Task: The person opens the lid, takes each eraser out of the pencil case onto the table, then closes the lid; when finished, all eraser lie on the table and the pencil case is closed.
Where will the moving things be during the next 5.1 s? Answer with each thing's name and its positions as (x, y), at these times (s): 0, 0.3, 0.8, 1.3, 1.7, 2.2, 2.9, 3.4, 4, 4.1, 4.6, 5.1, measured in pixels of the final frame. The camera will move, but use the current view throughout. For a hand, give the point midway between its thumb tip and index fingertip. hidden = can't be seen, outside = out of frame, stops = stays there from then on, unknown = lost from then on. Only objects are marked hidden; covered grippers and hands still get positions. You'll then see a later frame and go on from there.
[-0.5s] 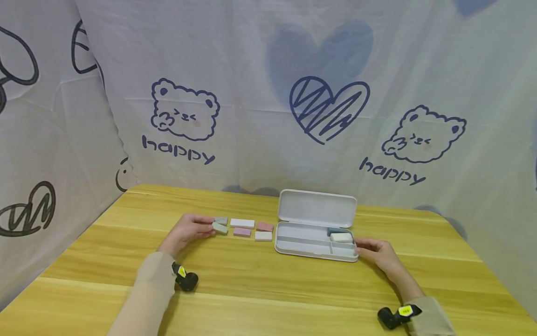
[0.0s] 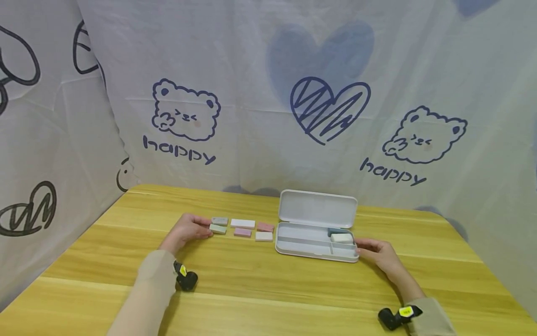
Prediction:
left hand: (213, 224) (213, 225) (213, 222) (216, 218) (230, 214) (250, 214) (285, 217) (309, 220) (326, 228) (328, 229) (330, 233) (330, 235)

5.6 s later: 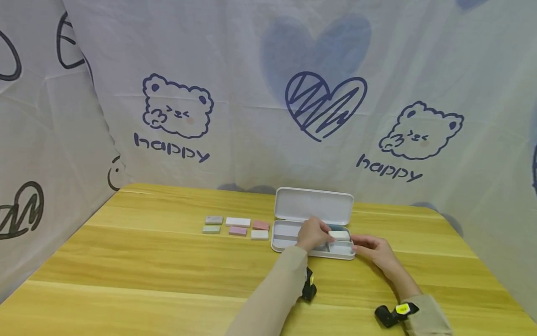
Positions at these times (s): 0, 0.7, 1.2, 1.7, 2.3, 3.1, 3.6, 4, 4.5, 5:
white eraser: (339, 235) (338, 231) (330, 228) (311, 225) (288, 222) (263, 228) (259, 237) (256, 243) stops
left hand: (327, 233) (326, 229) (318, 224) (301, 221) (279, 219) (254, 224) (251, 234) (247, 238) stops

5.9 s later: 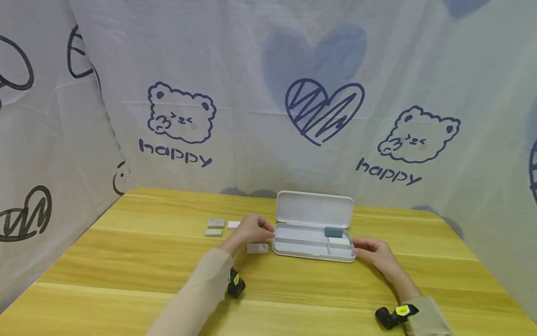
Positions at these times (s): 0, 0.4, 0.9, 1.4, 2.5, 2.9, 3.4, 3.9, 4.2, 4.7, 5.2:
left hand: (272, 231) (287, 231) (307, 232) (316, 231) (327, 236) (327, 235) (328, 233) (329, 234) (330, 235) (329, 235) (330, 230)

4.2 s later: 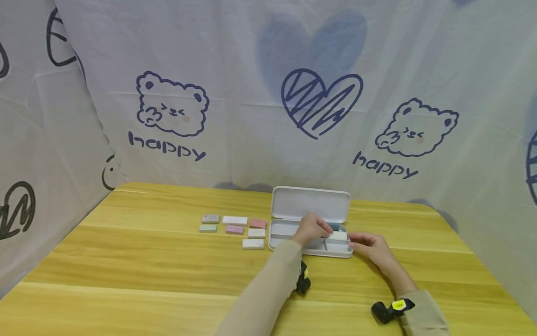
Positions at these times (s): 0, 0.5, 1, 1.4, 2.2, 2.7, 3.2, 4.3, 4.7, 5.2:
white eraser: (337, 236) (337, 236) (336, 231) (333, 228) (323, 233) (304, 235) (283, 237) (236, 232) (230, 235) (231, 240)
left hand: (326, 231) (326, 230) (326, 225) (323, 221) (312, 224) (294, 226) (273, 228) (229, 224) (222, 226) (223, 232)

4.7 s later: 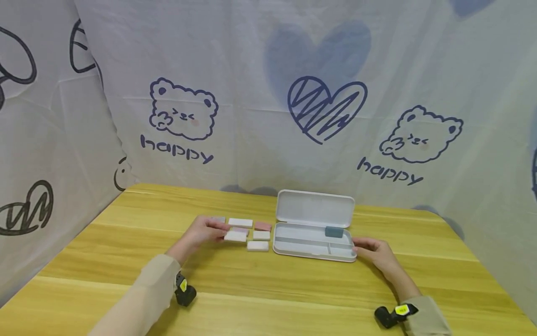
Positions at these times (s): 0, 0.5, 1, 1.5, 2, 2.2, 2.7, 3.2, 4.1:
left hand: (228, 227) (229, 233) (228, 235) (229, 227) (244, 222) (252, 223) (274, 224) (291, 222) (314, 223)

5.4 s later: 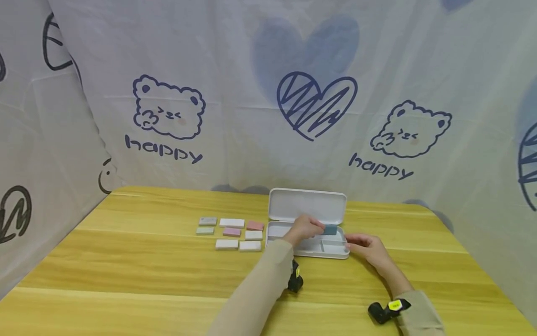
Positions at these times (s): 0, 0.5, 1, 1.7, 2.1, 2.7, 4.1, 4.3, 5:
teal blue eraser: (330, 230) (333, 232) (329, 233) (330, 231) (330, 226) (323, 226) (281, 234) (273, 233) (244, 234)
left hand: (322, 227) (323, 229) (322, 226) (320, 226) (319, 221) (313, 222) (272, 227) (264, 227) (237, 228)

